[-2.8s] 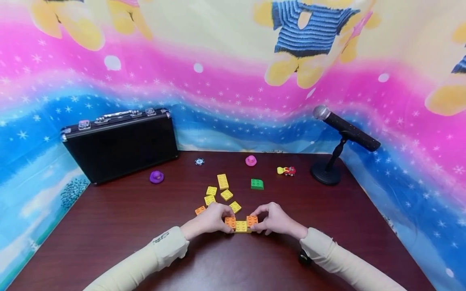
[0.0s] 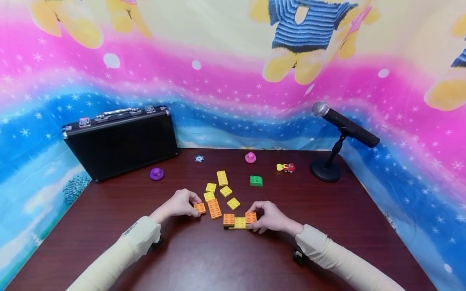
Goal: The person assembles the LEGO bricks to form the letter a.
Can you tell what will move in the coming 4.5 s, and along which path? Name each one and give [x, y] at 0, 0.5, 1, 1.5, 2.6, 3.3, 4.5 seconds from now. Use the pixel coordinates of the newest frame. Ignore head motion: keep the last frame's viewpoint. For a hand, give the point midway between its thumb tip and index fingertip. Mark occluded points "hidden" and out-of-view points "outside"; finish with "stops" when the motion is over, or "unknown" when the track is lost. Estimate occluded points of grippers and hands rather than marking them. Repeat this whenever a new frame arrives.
small orange square brick: [199, 209] [223, 214] [229, 217] stops
left hand: [197, 210] [221, 216] [226, 219] [229, 220] stops
right hand: [244, 221] [244, 221] [244, 221] [244, 221] [244, 222] [244, 221] [243, 200]

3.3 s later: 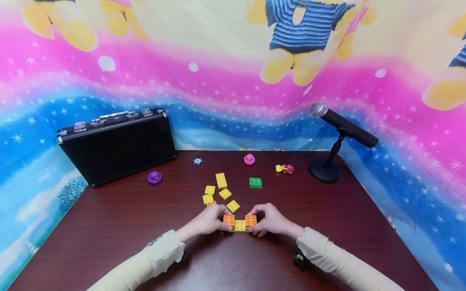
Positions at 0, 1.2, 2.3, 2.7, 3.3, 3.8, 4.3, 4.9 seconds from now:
small yellow square brick: [233, 206] [233, 206] [233, 206] [235, 204] [239, 201] [231, 213] [229, 216] [229, 216]
right hand: [244, 224] [243, 203] [228, 206] [232, 203] [236, 202] [229, 214] [226, 217] [224, 217]

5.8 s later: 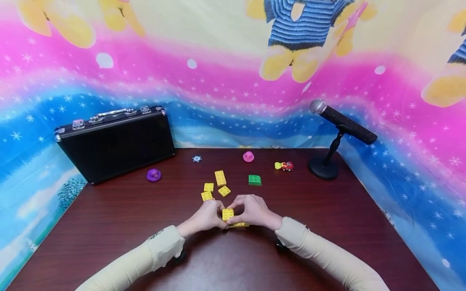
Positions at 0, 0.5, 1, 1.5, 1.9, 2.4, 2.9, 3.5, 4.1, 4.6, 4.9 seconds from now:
small yellow square brick: [224, 191] [224, 191] [224, 191] [224, 191] [224, 191] [222, 191] [225, 194] [244, 190] [249, 212] stops
right hand: [223, 215] [233, 212] [240, 217] [235, 193] [224, 187] [220, 191] [221, 194] [240, 191] [246, 213] [244, 215] [242, 215]

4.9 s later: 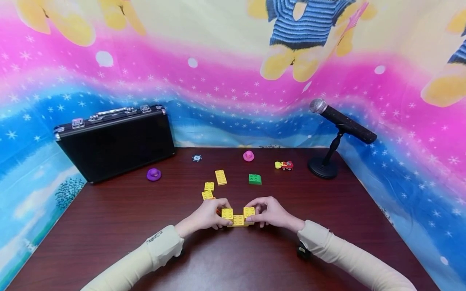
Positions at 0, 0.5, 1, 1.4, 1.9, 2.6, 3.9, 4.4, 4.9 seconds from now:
small yellow square brick: [207, 195] [207, 195] [207, 195] [207, 195] [207, 195] hidden [206, 193] [226, 205] [227, 208]
left hand: [228, 218] [228, 218] [228, 219] [228, 219] [228, 219] [219, 208] [202, 194] [221, 207] [224, 209]

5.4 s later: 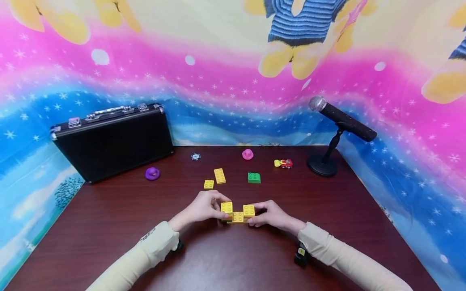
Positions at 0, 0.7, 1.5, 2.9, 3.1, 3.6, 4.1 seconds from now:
left hand: [226, 210] [226, 210] [227, 212] [227, 212] [227, 212] [226, 209] [204, 172]

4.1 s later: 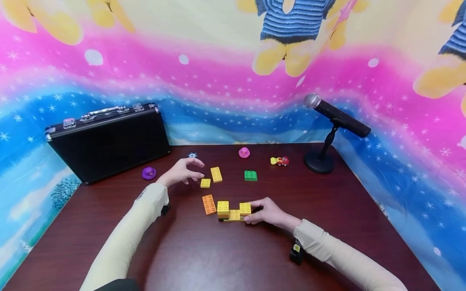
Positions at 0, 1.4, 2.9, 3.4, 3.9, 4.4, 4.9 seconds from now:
small yellow square brick: [205, 184] [206, 183] [244, 205] stops
left hand: [200, 171] [204, 181] [242, 207] stops

